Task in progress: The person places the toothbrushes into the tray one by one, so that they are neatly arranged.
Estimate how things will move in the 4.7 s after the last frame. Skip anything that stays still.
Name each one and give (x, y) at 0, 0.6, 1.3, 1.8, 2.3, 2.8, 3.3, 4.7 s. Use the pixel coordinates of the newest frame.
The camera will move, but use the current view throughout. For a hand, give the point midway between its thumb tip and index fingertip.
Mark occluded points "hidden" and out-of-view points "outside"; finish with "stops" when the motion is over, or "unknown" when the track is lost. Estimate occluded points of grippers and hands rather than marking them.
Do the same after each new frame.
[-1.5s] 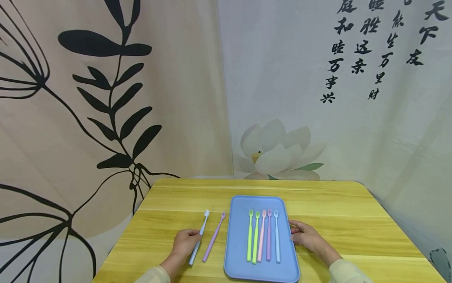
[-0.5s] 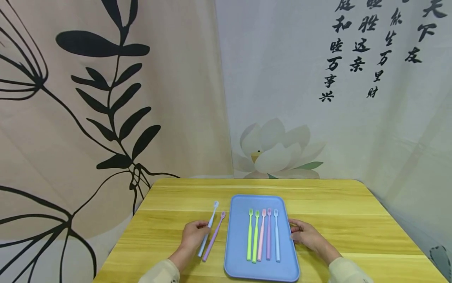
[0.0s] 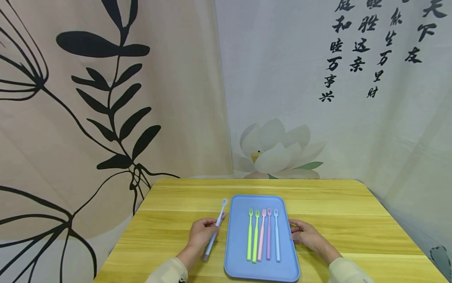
light blue toothbrush: (216, 227) (225, 226) (235, 226) (240, 227) (243, 227) (245, 228) stops
left hand: (214, 225) (223, 224) (233, 225) (239, 224) (241, 224) (242, 225) (242, 225) (236, 218)

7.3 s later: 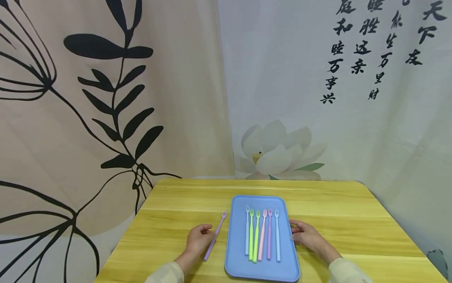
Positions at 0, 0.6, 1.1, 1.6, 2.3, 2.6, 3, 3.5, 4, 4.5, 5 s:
purple toothbrush: (215, 236) (214, 235) (215, 234) (216, 236) (214, 234) (213, 230) (213, 228) (215, 224) (221, 223) (227, 223) (236, 222)
left hand: (210, 232) (212, 236) (212, 236) (213, 237) (212, 235) (210, 233) (210, 231) (212, 225) (219, 224) (225, 224) (232, 222)

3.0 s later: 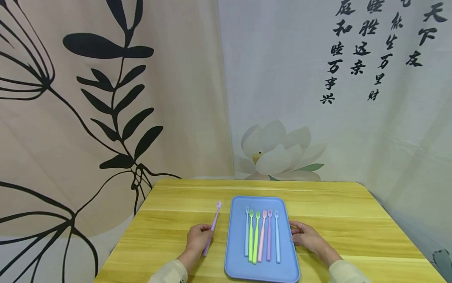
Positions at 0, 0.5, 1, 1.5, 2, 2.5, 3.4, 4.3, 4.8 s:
purple toothbrush: (213, 229) (216, 224) (221, 223) (227, 223) (236, 222) (239, 224) (242, 228) stops
left hand: (209, 231) (212, 226) (218, 225) (224, 225) (232, 223) (236, 225) (238, 230) (235, 232) (234, 227)

